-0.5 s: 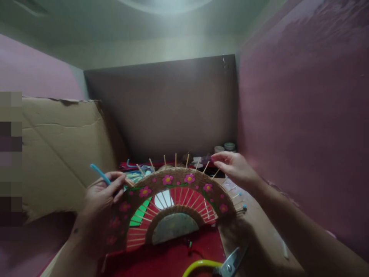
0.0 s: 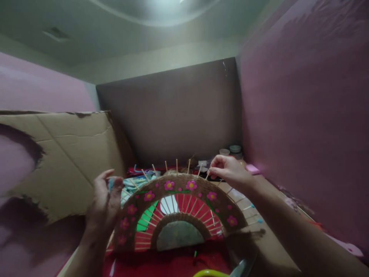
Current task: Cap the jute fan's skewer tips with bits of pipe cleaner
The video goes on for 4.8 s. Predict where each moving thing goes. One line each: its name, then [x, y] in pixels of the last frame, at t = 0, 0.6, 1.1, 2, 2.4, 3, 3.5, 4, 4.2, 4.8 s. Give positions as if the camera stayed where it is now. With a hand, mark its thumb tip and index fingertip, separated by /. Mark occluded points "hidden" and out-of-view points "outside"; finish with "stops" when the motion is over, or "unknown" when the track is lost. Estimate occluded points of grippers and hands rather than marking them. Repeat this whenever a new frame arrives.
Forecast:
jute fan with pink flowers: [178, 211] [189, 216] [193, 216] [196, 219] [200, 223] [199, 227] [193, 224] [181, 216] [180, 213] [181, 211]
blue pipe cleaner: [111, 184] [195, 193] [200, 173] [202, 172] [169, 192] [176, 193] [180, 195] [184, 196] [183, 195] [181, 194]
left hand: [124, 179]/[117, 172] [199, 190]/[203, 177] [195, 177]/[198, 177] [200, 174]/[202, 175] [208, 177]/[207, 176] [215, 174]/[212, 177] [216, 177]/[215, 178] [218, 179]/[217, 182] [218, 180]/[217, 183] [218, 180]/[217, 180]
right hand: [208, 170]/[212, 170] [208, 173]/[212, 171] [209, 173]/[212, 170] [211, 173]/[210, 172] [212, 174]/[212, 174] [215, 175]/[216, 175] [220, 177]/[219, 177] [219, 176]/[218, 178] [219, 176]/[218, 178] [222, 176]/[221, 178]

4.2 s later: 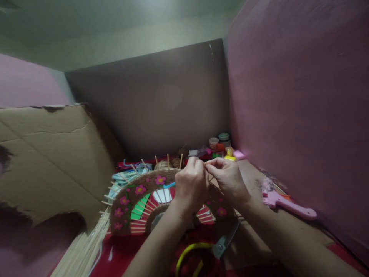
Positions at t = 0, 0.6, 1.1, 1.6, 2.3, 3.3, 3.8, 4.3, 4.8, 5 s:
jute fan with pink flowers: [168, 202] [169, 200] [171, 200] [172, 200] [174, 199] [174, 200] [174, 200] [175, 198] [182, 198] [182, 197]

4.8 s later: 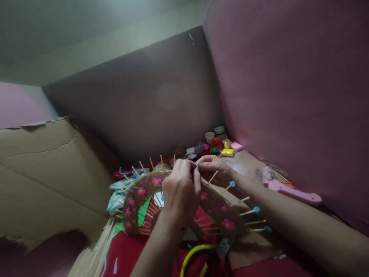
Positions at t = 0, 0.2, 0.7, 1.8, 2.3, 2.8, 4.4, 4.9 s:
jute fan with pink flowers: [173, 205] [173, 204] [193, 210] [190, 210] [189, 211] [188, 210] [192, 211] [200, 213]
blue pipe cleaner: hidden hidden [161, 159] [151, 155] [148, 159] [142, 174] [164, 147] [156, 179]
left hand: [196, 168]/[196, 170] [194, 170]/[194, 171] [204, 170]/[207, 172] [193, 158]/[191, 167] [198, 156]/[195, 162] [196, 163]/[194, 169] [210, 158]/[207, 163] [197, 172]/[197, 174]
right hand: [199, 166]/[198, 165] [199, 166]/[198, 165] [200, 168]/[198, 168] [204, 173]/[199, 169] [199, 166]/[198, 170] [201, 166]/[198, 168] [200, 164]/[198, 165] [199, 167]/[197, 167]

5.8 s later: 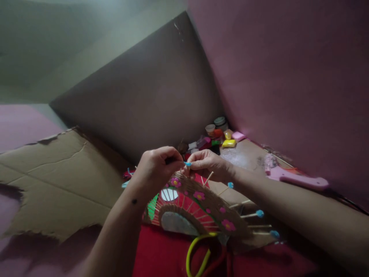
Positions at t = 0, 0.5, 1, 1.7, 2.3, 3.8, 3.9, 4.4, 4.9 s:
jute fan with pink flowers: [183, 205] [184, 204] [209, 205] [184, 202] [183, 201] [177, 198] [178, 198] [176, 197] [173, 197]
blue pipe cleaner: [187, 165] [151, 138] [167, 167] [189, 160] [149, 184] [163, 164] [156, 158] [163, 155] [167, 156]
yellow and red handled scissors: [214, 245] [214, 245] [214, 245] [214, 245] [214, 245] [214, 245] [214, 245] [218, 243] [176, 224]
left hand: [182, 163]/[182, 166] [194, 152]/[190, 158] [202, 166]/[202, 166] [185, 163]/[189, 165] [185, 162]/[190, 161] [132, 179]/[134, 175] [118, 190]/[116, 184] [204, 266]/[212, 248] [170, 243]/[174, 239]
right hand: [190, 166]/[190, 169] [190, 165]/[189, 168] [189, 165]/[195, 165] [190, 161]/[189, 163] [189, 160]/[188, 161] [185, 156]/[186, 159] [186, 155]/[187, 158] [188, 154]/[189, 157] [188, 154]/[190, 157]

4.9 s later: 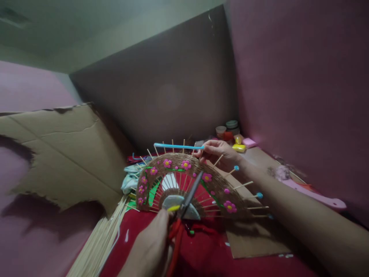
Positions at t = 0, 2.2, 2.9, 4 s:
jute fan with pink flowers: [182, 186] [187, 184] [175, 179] [177, 183]
blue pipe cleaner: [179, 146] [182, 145] [249, 229] [266, 243]
yellow and red handled scissors: [179, 214] [186, 175] [178, 208] [184, 239]
left hand: [170, 232]/[175, 229] [177, 186]/[179, 185] [177, 211]/[175, 213] [254, 242]/[246, 240]
right hand: [205, 147]/[204, 150] [199, 144]/[201, 147] [199, 143]/[200, 145] [200, 147]/[197, 148]

